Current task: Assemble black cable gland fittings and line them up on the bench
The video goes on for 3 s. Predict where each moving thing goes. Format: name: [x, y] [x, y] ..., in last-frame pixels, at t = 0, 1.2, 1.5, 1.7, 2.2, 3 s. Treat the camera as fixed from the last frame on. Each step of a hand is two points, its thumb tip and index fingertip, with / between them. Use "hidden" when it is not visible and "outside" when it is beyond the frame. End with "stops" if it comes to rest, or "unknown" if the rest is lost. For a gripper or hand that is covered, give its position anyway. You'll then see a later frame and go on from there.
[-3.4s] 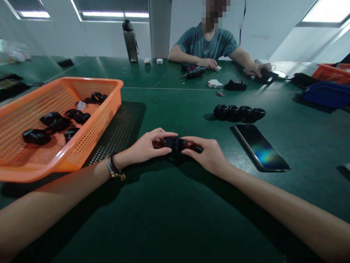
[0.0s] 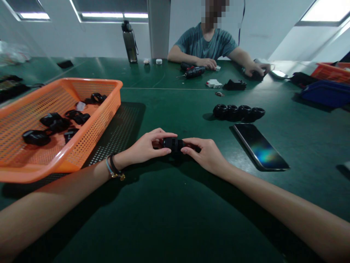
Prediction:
right hand: [180, 148]/[176, 143] [180, 147]/[177, 148] [180, 147]/[178, 150] [180, 146]/[179, 151] [180, 146]/[180, 152] [181, 153]/[177, 140]

